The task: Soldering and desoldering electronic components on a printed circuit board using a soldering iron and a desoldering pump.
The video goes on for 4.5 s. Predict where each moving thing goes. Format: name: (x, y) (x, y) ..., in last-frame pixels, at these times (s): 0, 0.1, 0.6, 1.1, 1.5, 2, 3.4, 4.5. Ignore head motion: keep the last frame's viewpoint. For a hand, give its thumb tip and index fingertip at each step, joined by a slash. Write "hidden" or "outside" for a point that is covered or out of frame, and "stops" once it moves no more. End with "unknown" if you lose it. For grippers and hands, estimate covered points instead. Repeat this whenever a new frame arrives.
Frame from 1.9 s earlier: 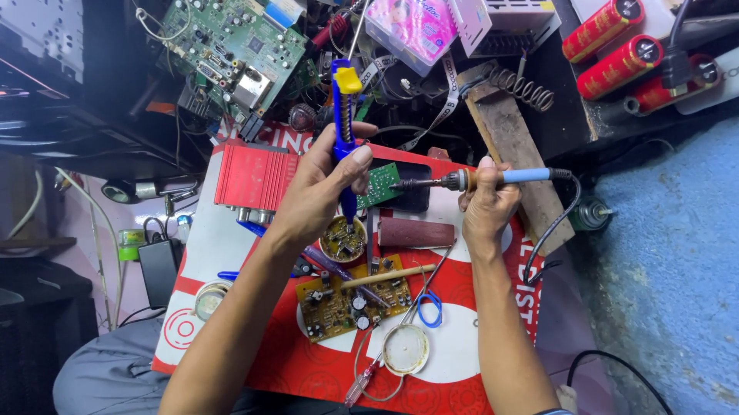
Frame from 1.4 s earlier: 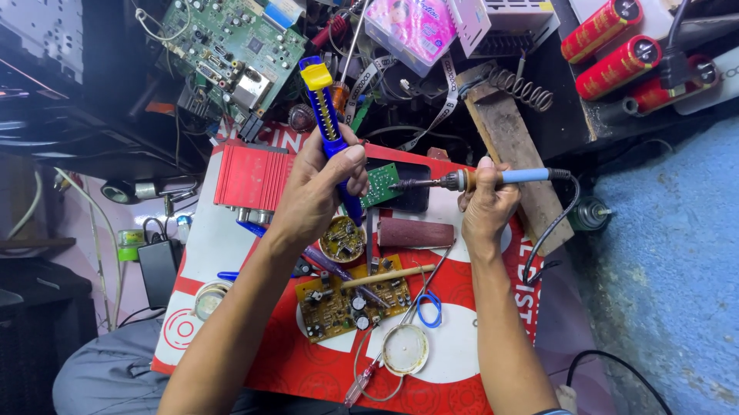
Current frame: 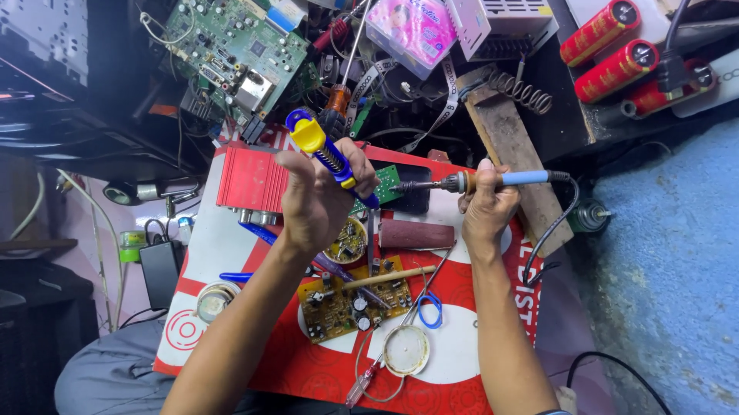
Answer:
blue and yellow desoldering pump: (334, 161) (330, 164) (326, 164) (328, 166) (330, 154) (334, 163) (333, 180) (330, 164)
left hand: (274, 156)/(359, 175) (262, 158)/(353, 181) (333, 170)/(348, 179) (349, 182)/(365, 168) (368, 159)/(353, 154) (371, 162)/(357, 160) (364, 170)/(353, 172) (288, 144)/(345, 173)

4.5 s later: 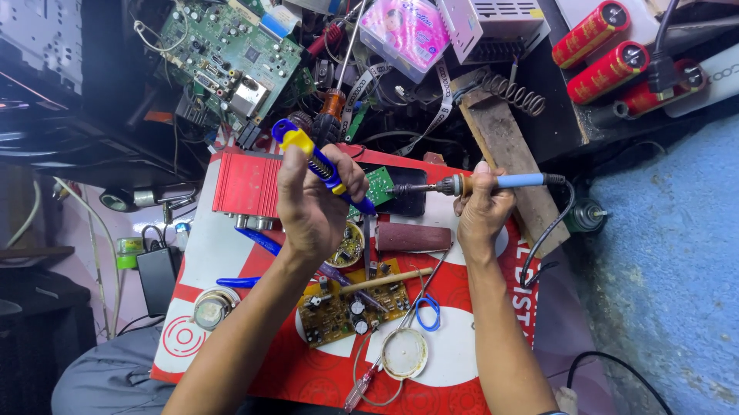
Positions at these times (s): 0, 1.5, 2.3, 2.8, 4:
blue and yellow desoldering pump: (324, 168) (349, 159) (351, 172) stops
soldering iron with light blue handle: (476, 183) (472, 182) (473, 183) (474, 194) (475, 198)
left hand: (283, 149)/(340, 177) (363, 184)/(348, 164) (360, 193)/(345, 182) stops
right hand: (485, 164)/(470, 185) (479, 163)/(467, 184) (480, 163)/(470, 182) (481, 175)/(468, 193) (481, 180)/(471, 193)

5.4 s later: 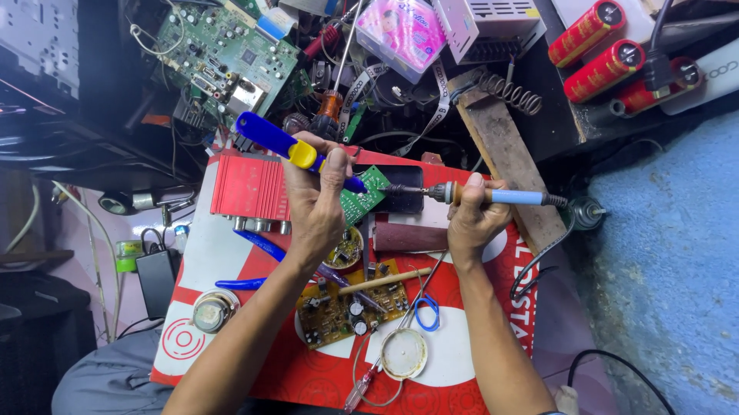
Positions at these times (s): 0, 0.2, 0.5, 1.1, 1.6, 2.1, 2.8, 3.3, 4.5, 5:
blue and yellow desoldering pump: (303, 153) (306, 152) (302, 152) (303, 154) (310, 156) (309, 158) (310, 159) (307, 157) (348, 185) (349, 187)
left hand: (338, 153)/(325, 141) (340, 156)/(332, 147) (314, 148)/(323, 153) (335, 151)/(323, 145) (338, 152)/(327, 149) (335, 152)/(324, 150) (339, 154)/(327, 152) (333, 149)/(323, 145) (354, 201)/(343, 192) (354, 199)/(344, 192)

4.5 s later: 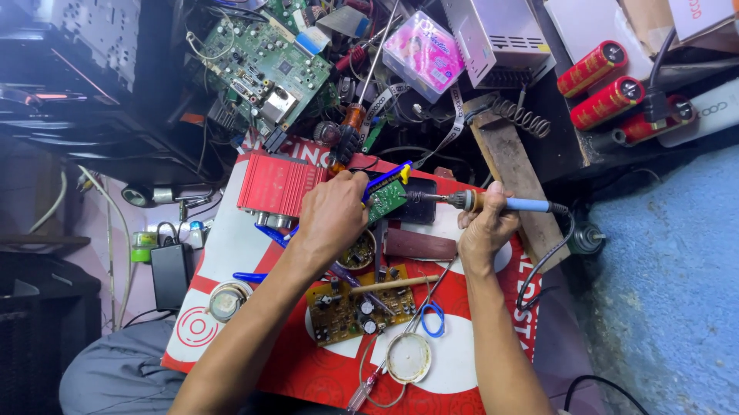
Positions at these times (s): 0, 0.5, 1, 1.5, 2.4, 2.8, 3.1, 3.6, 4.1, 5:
right hand: (497, 184)/(481, 203) (494, 183)/(477, 201) (490, 184)/(474, 202) (489, 185)/(473, 202) (488, 185)/(473, 202) (488, 186)/(475, 202) (488, 185)/(474, 203) (486, 185)/(475, 204) (487, 184)/(475, 201) (481, 181)/(472, 194)

